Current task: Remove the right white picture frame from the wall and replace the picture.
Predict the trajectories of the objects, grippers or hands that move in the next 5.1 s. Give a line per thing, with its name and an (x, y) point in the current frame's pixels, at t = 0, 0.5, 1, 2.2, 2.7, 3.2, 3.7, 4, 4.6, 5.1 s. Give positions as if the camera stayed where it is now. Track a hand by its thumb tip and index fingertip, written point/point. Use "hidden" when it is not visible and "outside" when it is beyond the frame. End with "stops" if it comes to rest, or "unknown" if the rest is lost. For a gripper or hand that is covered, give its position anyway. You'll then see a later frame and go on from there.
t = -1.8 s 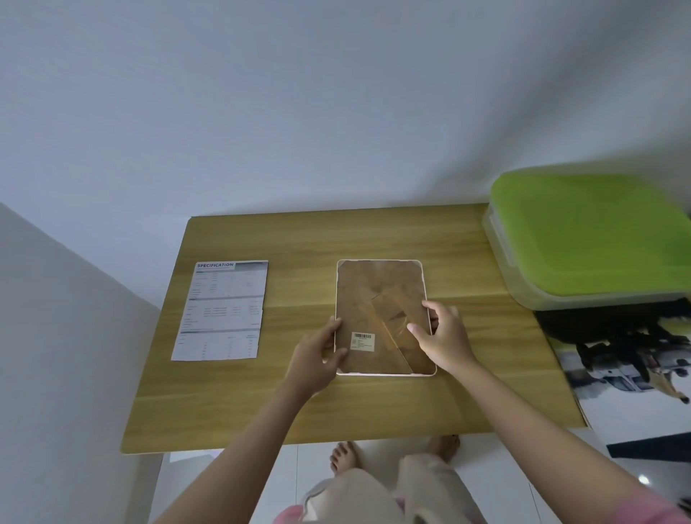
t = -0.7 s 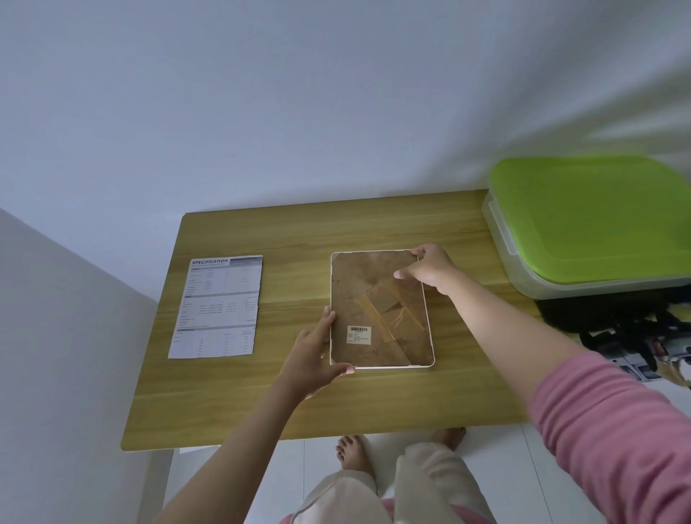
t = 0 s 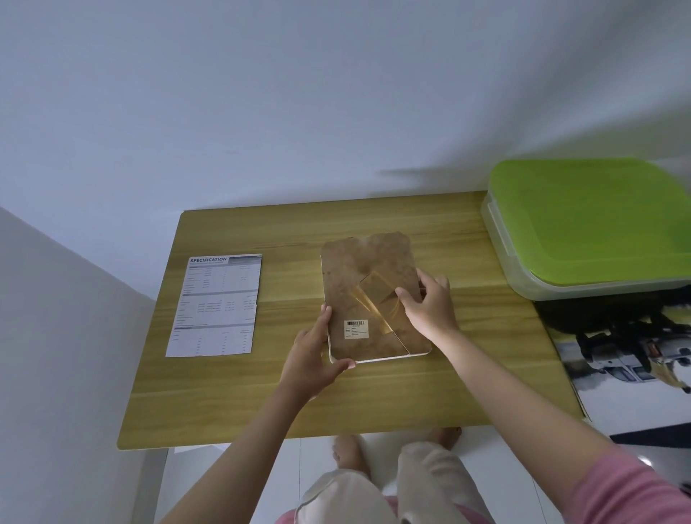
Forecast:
white picture frame: (375, 303) (330, 309) (309, 311) stops
brown backing board: (374, 296) (330, 303) (311, 295) (426, 297) (432, 293) stops
printed sheet with gray tables: hidden hidden hidden (309, 309) (309, 309) (307, 309) (299, 305) (302, 300) (481, 341) (659, 402)
left hand: (355, 366)/(328, 305) (304, 371)/(286, 308) (284, 359)/(265, 298) (403, 338)/(391, 308) (290, 350)/(267, 329) (290, 351)/(263, 328) (290, 351)/(263, 330) (290, 351)/(266, 327) (441, 400)/(440, 374) (599, 444)/(580, 416)
right hand: (398, 288)/(411, 268) (367, 302)/(376, 270) (353, 297)/(362, 262) (448, 310)/(460, 288) (348, 279)/(355, 257) (331, 286)/(343, 255) (333, 284)/(331, 255) (340, 294)/(329, 281) (498, 325)/(497, 314) (650, 380)/(649, 364)

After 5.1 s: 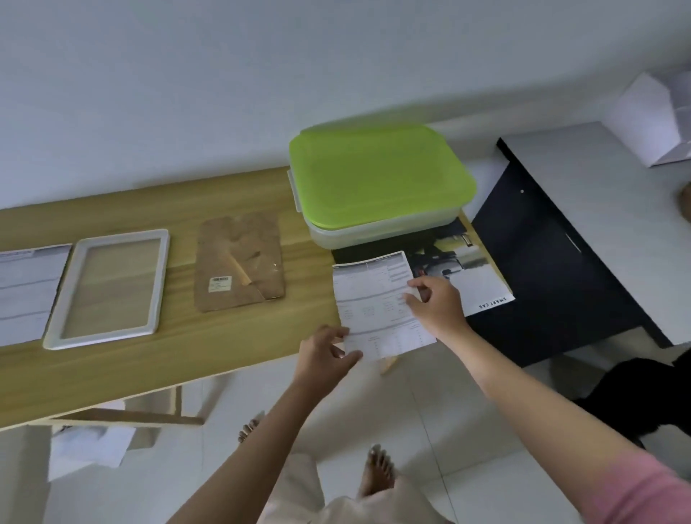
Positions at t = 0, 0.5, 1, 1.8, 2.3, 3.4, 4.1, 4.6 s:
printed sheet with specification heading and truck picture: (24, 295) (24, 295) (24, 295) (24, 295) (24, 295) outside (97, 288) (121, 290)
printed sheet with gray tables: (380, 305) (387, 287) (386, 286) (402, 283) stops
left hand: (359, 353)/(349, 335) (368, 331)/(358, 307) (371, 330)/(359, 305) (178, 294)/(175, 287) outside outside (38, 322)/(43, 307) (65, 324)/(67, 302)
right hand: (404, 296)/(408, 284) (411, 283)/(415, 266) (411, 282)/(417, 265) (222, 271)/(218, 265) (31, 272)/(45, 252) (4, 289)/(31, 255) (110, 271)/(123, 253) (142, 282)/(154, 264)

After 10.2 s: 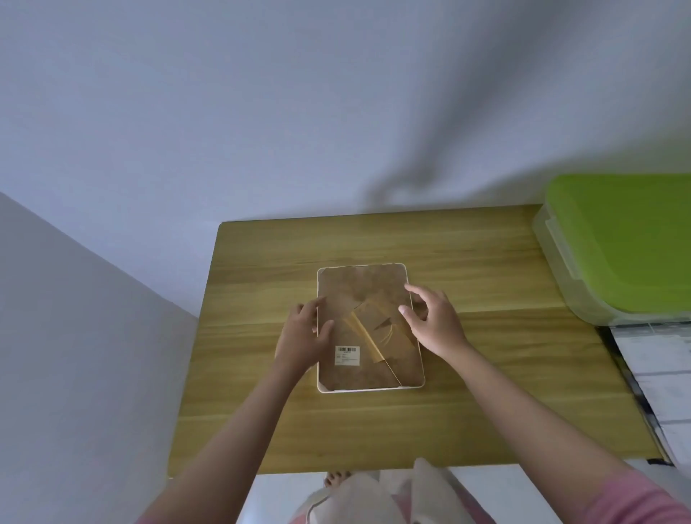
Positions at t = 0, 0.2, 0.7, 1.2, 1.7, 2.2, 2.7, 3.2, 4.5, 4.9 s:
white picture frame: (368, 326) (366, 328) (366, 329) (368, 327) (367, 327) (373, 315) (393, 230) (406, 195) outside hidden
brown backing board: (368, 326) (367, 328) (366, 329) (368, 327) (367, 327) (373, 315) (393, 232) hidden hidden hidden
left hand: (332, 320)/(323, 296) (334, 300)/(322, 270) (337, 302)/(326, 271) (331, 343)/(321, 310) (333, 383)/(325, 349) (331, 380)/(331, 352) (338, 321)/(339, 292) (399, 327)/(380, 290) outside unknown
right hand: (402, 305)/(405, 284) (395, 292)/(398, 266) (392, 293)/(395, 270) (399, 316)/(401, 293) (410, 369)/(418, 342) (422, 359)/(420, 331) (400, 270)/(410, 230) (408, 212)/(479, 125) outside unknown

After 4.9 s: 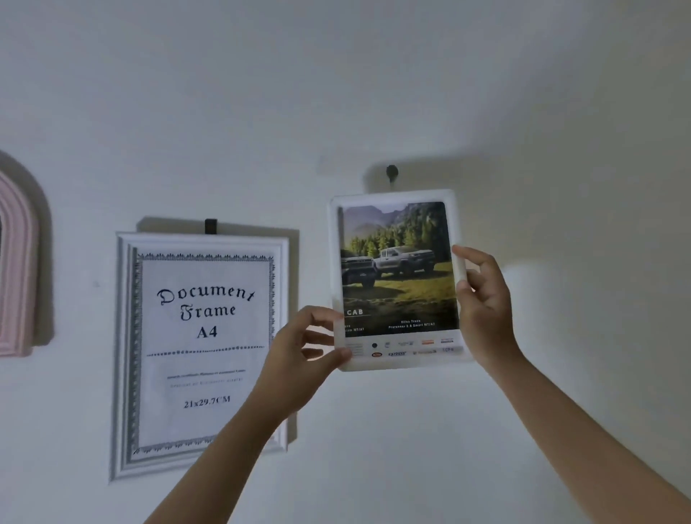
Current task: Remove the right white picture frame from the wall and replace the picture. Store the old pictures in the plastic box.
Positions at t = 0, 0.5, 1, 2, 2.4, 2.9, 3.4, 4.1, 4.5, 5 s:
white picture frame: (398, 280) (391, 245) (392, 254) (396, 252) (396, 252) hidden hidden hidden hidden hidden
printed sheet with specification heading and truck picture: (398, 280) (391, 245) (392, 254) (396, 252) (396, 252) hidden hidden hidden hidden hidden
left hand: (350, 351)/(343, 322) (357, 292)/(359, 257) (360, 302)/(363, 269) (367, 423)/(338, 370) outside outside outside outside outside unknown
right hand: (460, 280)/(449, 249) (444, 248)/(437, 223) (441, 256)/(439, 234) (444, 370)/(466, 327) outside outside outside outside outside outside

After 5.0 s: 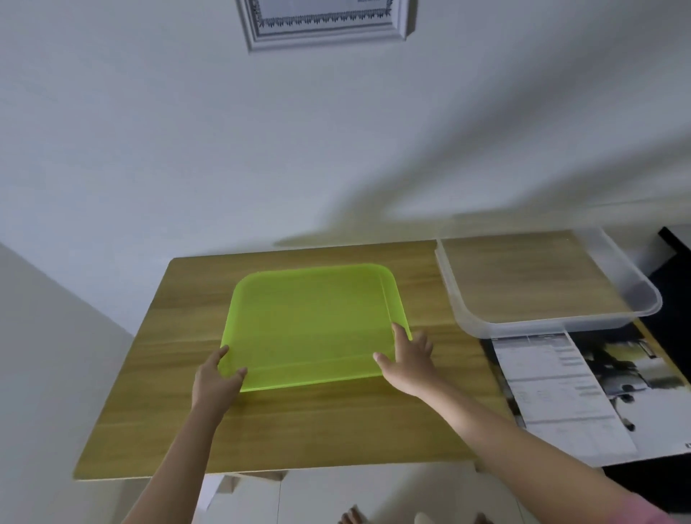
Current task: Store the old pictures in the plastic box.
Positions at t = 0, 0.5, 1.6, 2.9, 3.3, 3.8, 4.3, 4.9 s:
printed sheet with gray tables: (559, 392) (559, 392) (578, 399) (506, 279) stops
large car poster: (607, 389) (607, 389) (623, 388) (545, 277) stops
green plastic lid: (313, 325) (312, 326) (312, 326) (312, 326) (312, 326) (312, 326) (321, 326) (326, 317)
left hand: (247, 370)/(230, 348) (358, 373)/(347, 351) (601, 449)/(553, 387) (489, 294)/(478, 273) (510, 285)/(482, 265) (452, 327)/(434, 305) (256, 361)/(235, 349) (259, 363)/(245, 332)
right hand: (376, 349)/(395, 321) (478, 398)/(478, 380) (642, 436)/(647, 416) (545, 283)/(554, 280) (564, 272)/(574, 270) (511, 293)/(506, 277) (381, 325)/(389, 305) (380, 308)/(392, 287)

